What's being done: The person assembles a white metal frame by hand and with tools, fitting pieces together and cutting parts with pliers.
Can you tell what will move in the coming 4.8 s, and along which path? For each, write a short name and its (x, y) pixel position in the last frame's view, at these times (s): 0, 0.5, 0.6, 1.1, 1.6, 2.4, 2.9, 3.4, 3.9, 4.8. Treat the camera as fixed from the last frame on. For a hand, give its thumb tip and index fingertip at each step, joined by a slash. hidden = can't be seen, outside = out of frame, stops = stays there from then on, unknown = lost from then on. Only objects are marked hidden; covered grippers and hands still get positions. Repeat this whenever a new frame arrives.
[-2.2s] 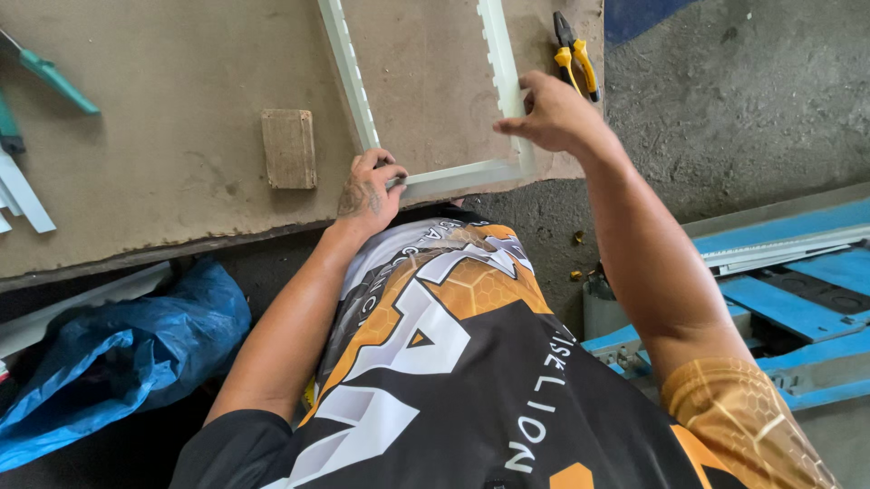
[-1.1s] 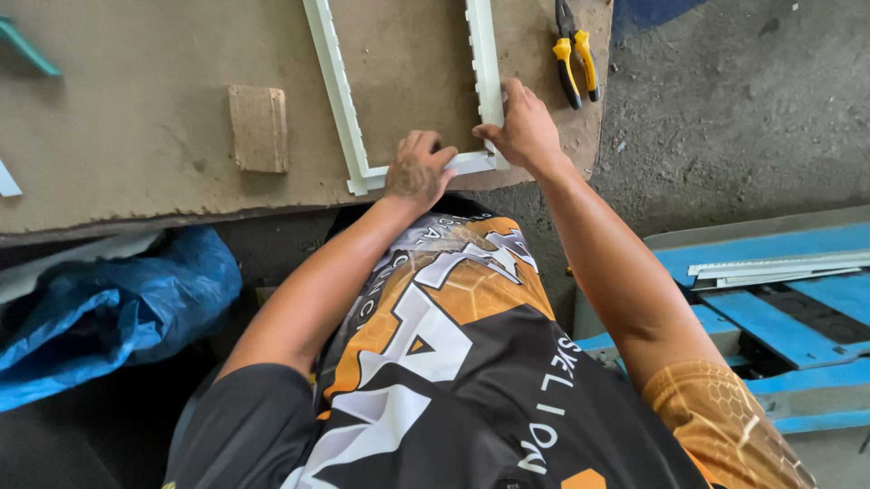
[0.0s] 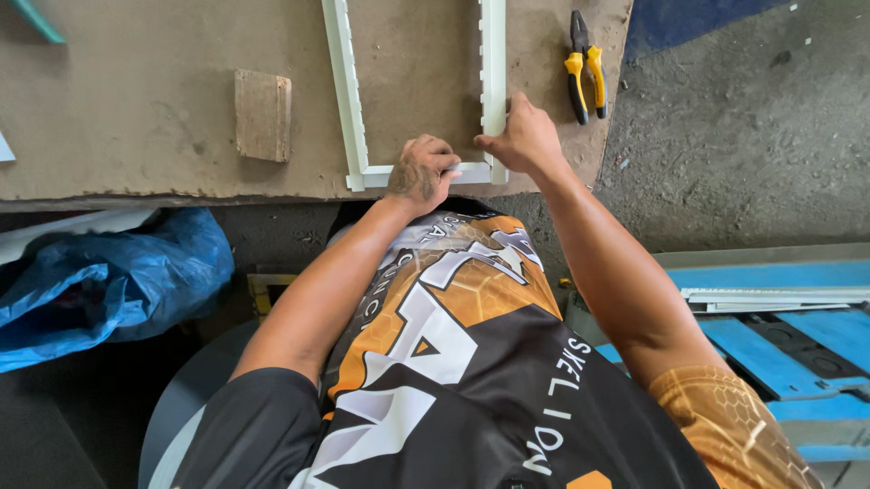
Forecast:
white metal frame: (493, 68) (491, 68) (490, 70) (488, 57) (488, 54) (490, 78) (486, 79) (481, 79) stops
wooden block: (262, 115) (262, 115) (262, 115) (257, 110) (387, 109) (419, 115) (442, 121) (444, 119) (455, 118) (451, 115)
yellow and black pliers: (583, 64) (583, 64) (583, 64) (583, 64) (583, 64) (583, 64) (583, 64) (583, 64) (583, 64) (483, 191)
left hand: (458, 175)/(457, 166) (460, 179)/(457, 163) (459, 177)/(458, 162) (290, 116)/(222, 82) (412, 135)/(343, 59) (402, 159)/(443, 108) (444, 142)/(456, 81) (439, 175)/(468, 94) (447, 177)/(481, 129) (449, 166)/(482, 123)
right hand: (479, 142)/(511, 111) (478, 143)/(515, 114) (492, 135)/(513, 115) (473, 179)/(491, 141) (471, 172)/(493, 139) (476, 176)/(494, 142) (470, 176)/(488, 145) (467, 172)/(482, 144) (564, 103)/(617, 62) (472, 196)/(478, 196)

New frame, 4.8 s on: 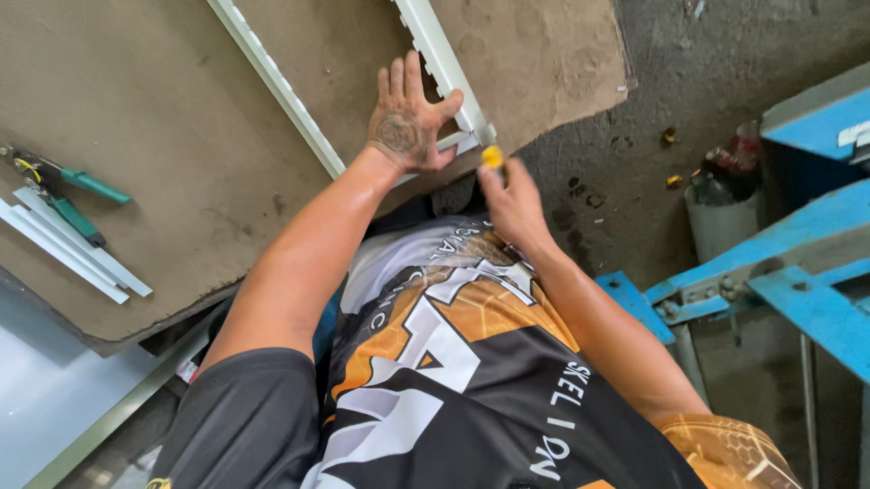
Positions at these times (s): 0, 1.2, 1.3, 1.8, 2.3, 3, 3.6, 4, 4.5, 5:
yellow and black pliers: (492, 158) (487, 163) (482, 177) (528, 156) (521, 138) (499, 118) (523, 147) (487, 165) (489, 172) (482, 167)
right hand: (483, 169)/(493, 163) (484, 195)/(495, 174) (476, 202)/(486, 175) (552, 173)/(534, 150) (551, 130)/(527, 130) (536, 111)/(519, 110) (513, 178)/(522, 169) (483, 192)/(494, 171) (477, 193)/(490, 171) (478, 196)/(480, 181)

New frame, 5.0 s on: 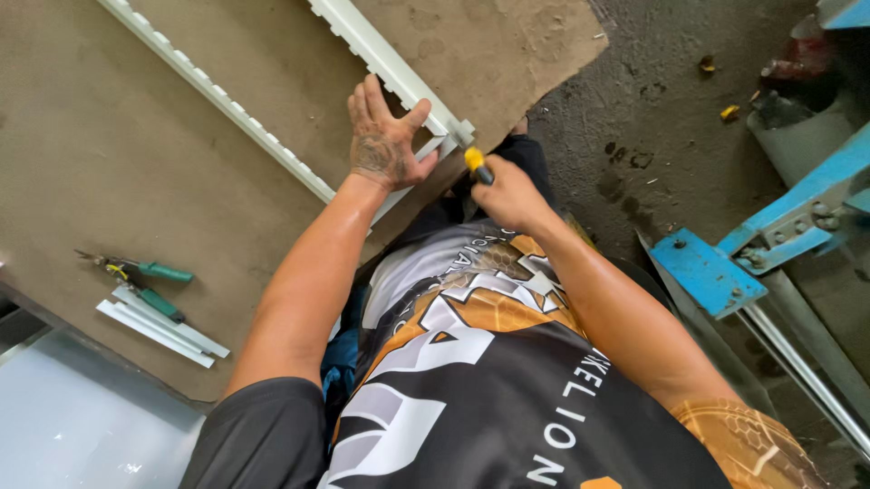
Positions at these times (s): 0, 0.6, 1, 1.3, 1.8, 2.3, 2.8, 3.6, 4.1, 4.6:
white metal frame: (391, 71) (387, 69) (392, 69) (393, 70) (368, 62) outside (60, 79) (414, 97) (424, 101) (425, 103)
wooden block: (396, 106) (392, 108) (393, 106) (396, 108) (374, 107) outside (136, 240) (419, 132) stops
yellow and black pliers: (474, 159) (482, 148) (470, 162) (468, 171) (571, 112) (547, 113) (545, 118) (503, 174) (496, 184) (523, 201)
left hand: (433, 154)/(427, 102) (434, 151)/(426, 99) (433, 152)/(428, 103) (435, 152)/(428, 105) (426, 160)/(414, 102) outside (224, 312)/(165, 152) (453, 178)/(448, 131) (457, 176)/(448, 130) (459, 171)/(449, 128)
right hand: (479, 189)/(479, 173) (483, 179)/(478, 166) (473, 192)/(480, 166) (465, 194)/(472, 170) (549, 149)/(556, 134) (532, 151)/(537, 141) (534, 157)/(523, 140) (499, 198)/(507, 183) (492, 209)/(501, 190) (534, 228)/(533, 198)

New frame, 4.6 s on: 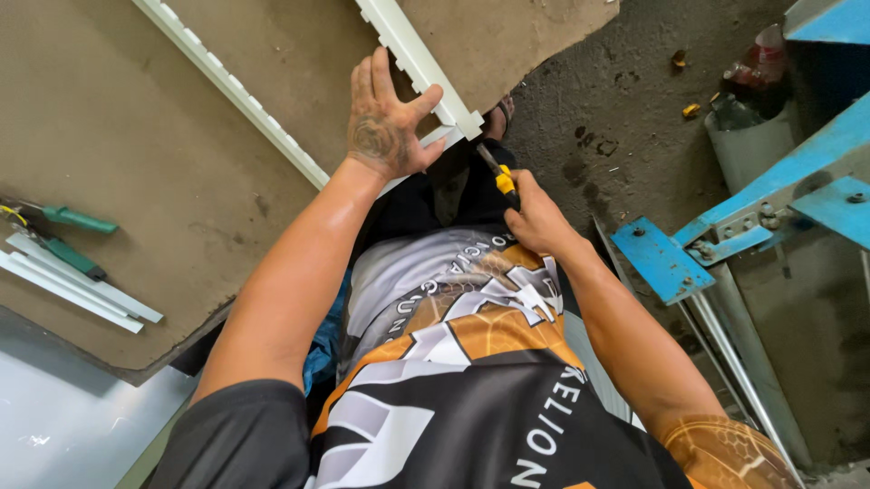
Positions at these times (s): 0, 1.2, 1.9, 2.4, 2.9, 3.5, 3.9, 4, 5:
white metal frame: (415, 57) (414, 61) (295, 93) (382, 73) (394, 79) (391, 75) (395, 79) (394, 78) (384, 69)
wooden block: (405, 90) (404, 92) (293, 169) (382, 118) (391, 116) stops
yellow and black pliers: (504, 181) (491, 173) (421, 166) (513, 191) (486, 190) (480, 184) (484, 184) (484, 183) (517, 169)
left hand: (444, 139)/(439, 90) (442, 142)/(438, 94) (357, 250)/(349, 167) (428, 173)/(420, 119) (428, 164)/(424, 116) stops
right hand: (513, 210)/(515, 178) (485, 193)/(495, 168) (363, 182)/(328, 145) (508, 211)/(511, 174) (487, 217)/(493, 198) (465, 194)/(483, 197) (472, 200)/(487, 189) (468, 197)/(488, 191) (505, 191)/(523, 173)

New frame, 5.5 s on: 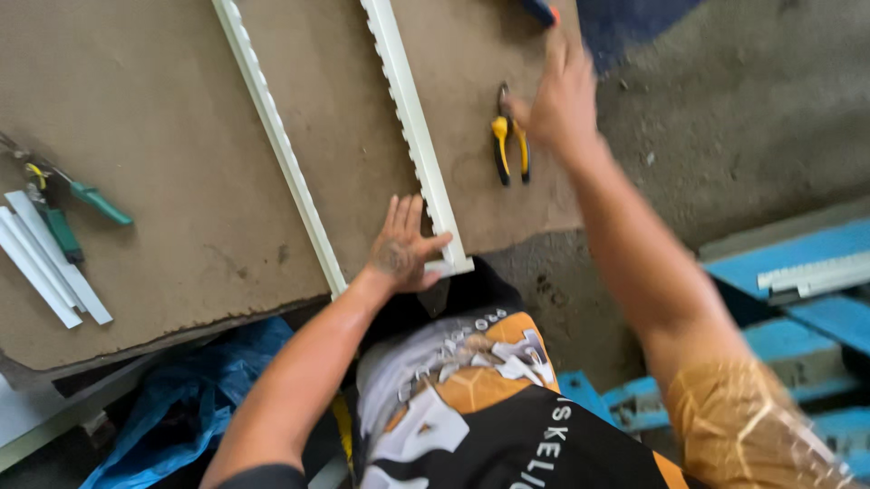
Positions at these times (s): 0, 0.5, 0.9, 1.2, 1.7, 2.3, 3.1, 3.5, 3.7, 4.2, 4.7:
white metal frame: (427, 166) (427, 163) (419, 197) (415, 224) (417, 226) (417, 229) stops
wooden block: (426, 225) (426, 226) (410, 230) (401, 240) stops
blue and red handled tin snips: (540, 9) (514, 183) (497, 294) (456, 335) stops
left hand: (436, 274)/(451, 233) (434, 275)/(449, 232) (417, 284)/(434, 244) (408, 290)/(423, 253) stops

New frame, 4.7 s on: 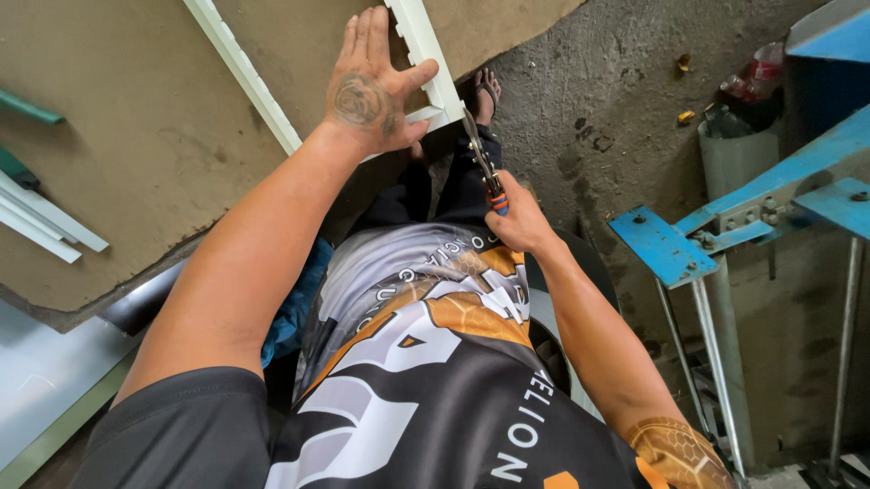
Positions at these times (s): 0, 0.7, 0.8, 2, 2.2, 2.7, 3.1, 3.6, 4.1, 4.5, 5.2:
white metal frame: (421, 38) (421, 40) (422, 41) (416, 27) (414, 23) (412, 15) (409, 9) (412, 12) (409, 13) (411, 6) outside
blue and red handled tin snips: (489, 178) (490, 172) (490, 175) (536, 86) (537, 83) outside hidden hidden hidden hidden outside
right hand: (494, 214)/(492, 188) (494, 208)/(497, 190) (497, 211)/(496, 187) (587, 107)/(557, 88) (588, 105)/(557, 86) (666, 36)/outside unknown

